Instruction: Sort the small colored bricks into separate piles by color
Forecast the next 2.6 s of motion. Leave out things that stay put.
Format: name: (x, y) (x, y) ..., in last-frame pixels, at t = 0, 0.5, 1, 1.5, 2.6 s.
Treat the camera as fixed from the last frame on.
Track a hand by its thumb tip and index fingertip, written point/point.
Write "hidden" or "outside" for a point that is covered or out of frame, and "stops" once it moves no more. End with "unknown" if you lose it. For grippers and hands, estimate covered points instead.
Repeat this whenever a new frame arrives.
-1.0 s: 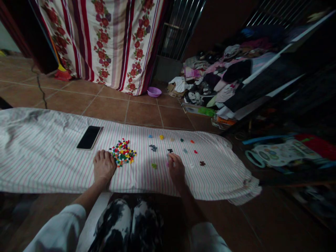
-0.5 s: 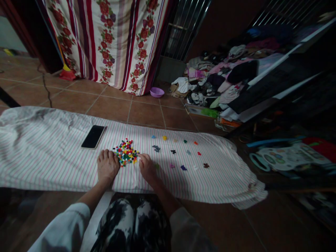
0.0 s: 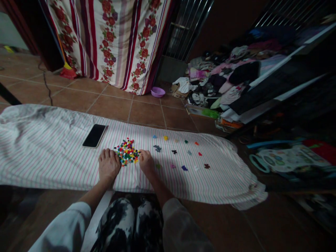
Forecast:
small black brick: hidden hidden (139, 155) (140, 152) (175, 151)
right hand: (142, 155)/(139, 151) (142, 156)/(140, 154) (141, 157)/(140, 155) (143, 154)/(140, 153) (178, 152)/(173, 149)

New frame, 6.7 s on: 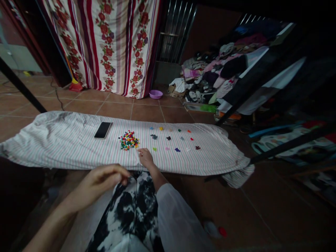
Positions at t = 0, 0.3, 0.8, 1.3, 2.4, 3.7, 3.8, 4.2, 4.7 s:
small black brick: hidden hidden hidden hidden (139, 141) (170, 139) stops
left hand: (115, 170)/(117, 167) (115, 141)/(112, 147) (112, 143)/(111, 145) stops
right hand: (141, 155)/(137, 152) (141, 156)/(137, 153) (140, 147)/(137, 145) (138, 145)/(135, 143) (138, 143)/(137, 143) (172, 138)/(169, 137) (172, 139)/(169, 137) stops

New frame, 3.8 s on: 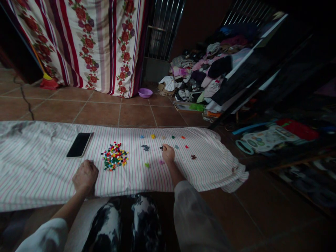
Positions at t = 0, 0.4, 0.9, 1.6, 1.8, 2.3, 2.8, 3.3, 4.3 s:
right hand: (165, 148)/(161, 145) (161, 148)/(159, 144) (162, 148)/(159, 147) (157, 147)/(154, 144) (141, 152)/(137, 149) (123, 161)/(121, 161) (123, 162)/(122, 161) (123, 162)/(122, 160) (146, 153)/(141, 151)

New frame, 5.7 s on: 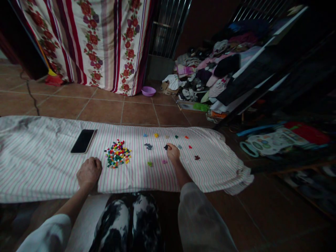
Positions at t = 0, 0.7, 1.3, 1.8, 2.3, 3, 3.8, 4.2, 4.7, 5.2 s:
small brown brick: hidden hidden hidden hidden hidden hidden (125, 151) (132, 152) (166, 149) (196, 158)
right hand: (170, 148)/(166, 144) (166, 148)/(165, 145) (167, 146)/(166, 145) (148, 148)/(144, 145) (128, 155)/(124, 154) (125, 156)/(124, 155) (126, 155)/(125, 155) (133, 155)/(130, 153) (169, 152)/(166, 149) (199, 163)/(197, 159)

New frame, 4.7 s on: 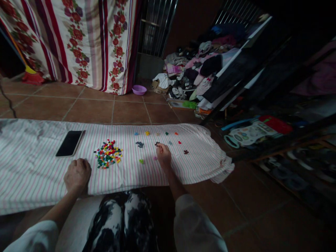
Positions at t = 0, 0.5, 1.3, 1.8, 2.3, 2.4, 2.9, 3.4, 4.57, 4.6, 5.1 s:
small brown brick: (157, 146) (185, 153) (186, 152) (186, 152) (185, 151) hidden hidden hidden hidden hidden hidden
small red brick: hidden hidden hidden hidden hidden hidden hidden hidden (117, 154) (118, 153) (140, 149)
left hand: (86, 161)/(84, 163) (86, 161)/(84, 163) (86, 160)/(84, 164) (87, 160)/(84, 164) (86, 160)/(83, 163) (86, 161)/(84, 163) (87, 162)/(88, 158) stops
right hand: (159, 148)/(156, 145) (188, 157)/(186, 153) (185, 153)/(186, 151) (185, 153)/(186, 150) (185, 152)/(186, 151) (186, 152)/(186, 152) (168, 146)/(167, 142) (120, 157)/(118, 155) (121, 156)/(119, 156) (121, 156)/(119, 156) (141, 151)/(138, 149)

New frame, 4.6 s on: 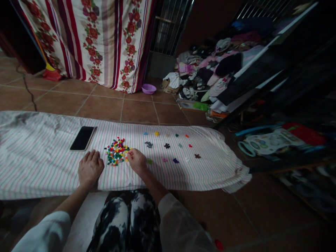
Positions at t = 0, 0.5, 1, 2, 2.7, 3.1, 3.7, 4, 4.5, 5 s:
small red brick: (129, 153) (150, 150) (184, 147) (192, 146) stops
right hand: (130, 155)/(129, 155) (151, 152)/(147, 150) (184, 149)/(182, 147) (193, 148)/(190, 145) (194, 148)/(191, 144) (183, 143)/(179, 140) (133, 151)/(128, 149) (127, 151)/(122, 149) (125, 151)/(122, 150) (128, 152)/(125, 150)

